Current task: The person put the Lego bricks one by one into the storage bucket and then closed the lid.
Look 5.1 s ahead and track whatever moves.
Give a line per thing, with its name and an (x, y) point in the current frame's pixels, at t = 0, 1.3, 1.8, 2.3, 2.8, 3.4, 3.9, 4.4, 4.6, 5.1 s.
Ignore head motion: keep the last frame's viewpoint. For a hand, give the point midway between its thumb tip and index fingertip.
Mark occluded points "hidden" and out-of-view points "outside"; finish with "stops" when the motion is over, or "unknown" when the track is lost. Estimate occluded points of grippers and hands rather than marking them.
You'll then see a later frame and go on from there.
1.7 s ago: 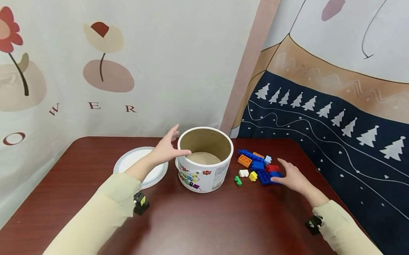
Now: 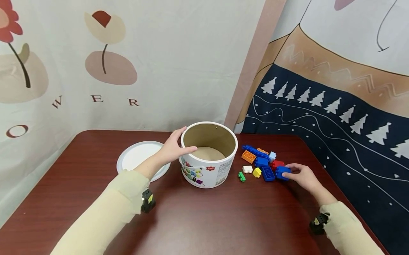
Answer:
tall blue Lego brick: (282, 173) (267, 143) (247, 131) (226, 129) (214, 135) hidden hidden hidden hidden hidden
right hand: (278, 171) (263, 138) (244, 128) (222, 127) (211, 132) (228, 129) (266, 139) (274, 154) (274, 160) (273, 166)

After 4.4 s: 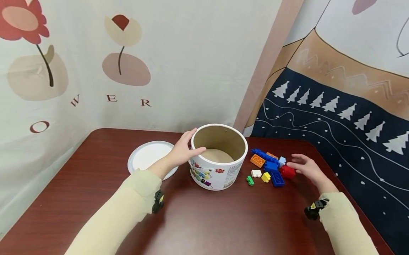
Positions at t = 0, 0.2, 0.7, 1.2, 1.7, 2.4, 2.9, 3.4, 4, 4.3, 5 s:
red Lego brick: (288, 171) (288, 171) (287, 171) (290, 168) (289, 161) (280, 149) (261, 135) (247, 130) (230, 134) (228, 137) hidden
right hand: (284, 159) (284, 165) (283, 171) (285, 165) (285, 158) (275, 146) (257, 132) (242, 127) (225, 132) (223, 135) (244, 133)

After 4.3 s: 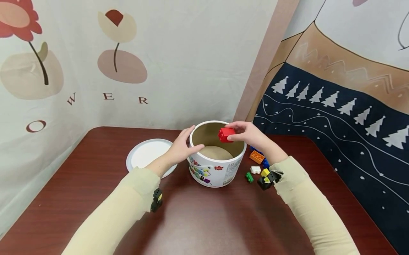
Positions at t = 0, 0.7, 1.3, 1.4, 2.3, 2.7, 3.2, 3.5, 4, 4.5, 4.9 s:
red Lego brick: (226, 135) hidden hidden hidden (225, 160) (225, 160) (225, 160) hidden hidden hidden hidden
light blue Lego brick: (281, 158) (281, 158) (281, 158) (281, 158) (281, 157) (282, 158) (284, 151) (283, 145) (274, 138) (259, 132) (245, 131)
right hand: (221, 132) (243, 130) (278, 142) (280, 145) (276, 157) (277, 156) (280, 149) (279, 143) (271, 135) (255, 128) (240, 129)

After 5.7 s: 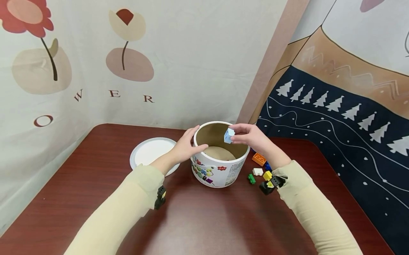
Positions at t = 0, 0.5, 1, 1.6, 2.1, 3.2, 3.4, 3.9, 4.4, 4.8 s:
light blue Lego brick: (229, 135) (215, 157) hidden hidden hidden hidden hidden hidden hidden hidden
flat dark blue Lego brick: (279, 177) (279, 177) (279, 177) (279, 177) (277, 177) (283, 162) (281, 157) (273, 145) (259, 134) (240, 132)
right hand: (225, 134) (232, 131) (265, 143) (278, 169) (271, 176) (277, 160) (276, 155) (268, 143) (254, 131) (236, 130)

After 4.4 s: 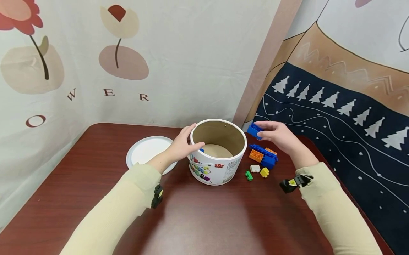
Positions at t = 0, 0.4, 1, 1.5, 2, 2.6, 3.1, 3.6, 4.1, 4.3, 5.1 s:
flat dark blue Lego brick: (256, 131) (237, 130) (214, 153) stops
tall blue Lego brick: (268, 162) (268, 162) (268, 162) (268, 162) (268, 162) (268, 162) (267, 162) (269, 160) (269, 153) (269, 149) (258, 132)
right hand: (251, 129) (232, 127) (226, 129) (253, 132) (268, 153) (268, 158) (264, 163) (265, 158) (265, 149) (265, 145) (255, 129)

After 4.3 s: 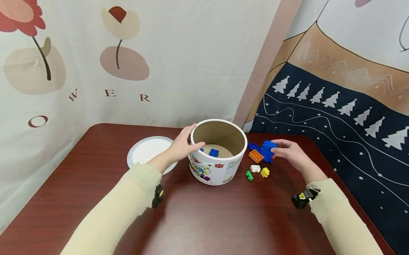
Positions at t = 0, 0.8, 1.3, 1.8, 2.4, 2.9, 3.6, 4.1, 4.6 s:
tall blue Lego brick: (268, 149) (258, 132) (246, 128) (235, 129) (223, 141) hidden hidden hidden hidden
right hand: (265, 145) (255, 129) (243, 125) (232, 127) (226, 129) (242, 131) (263, 161) (260, 171) (259, 172)

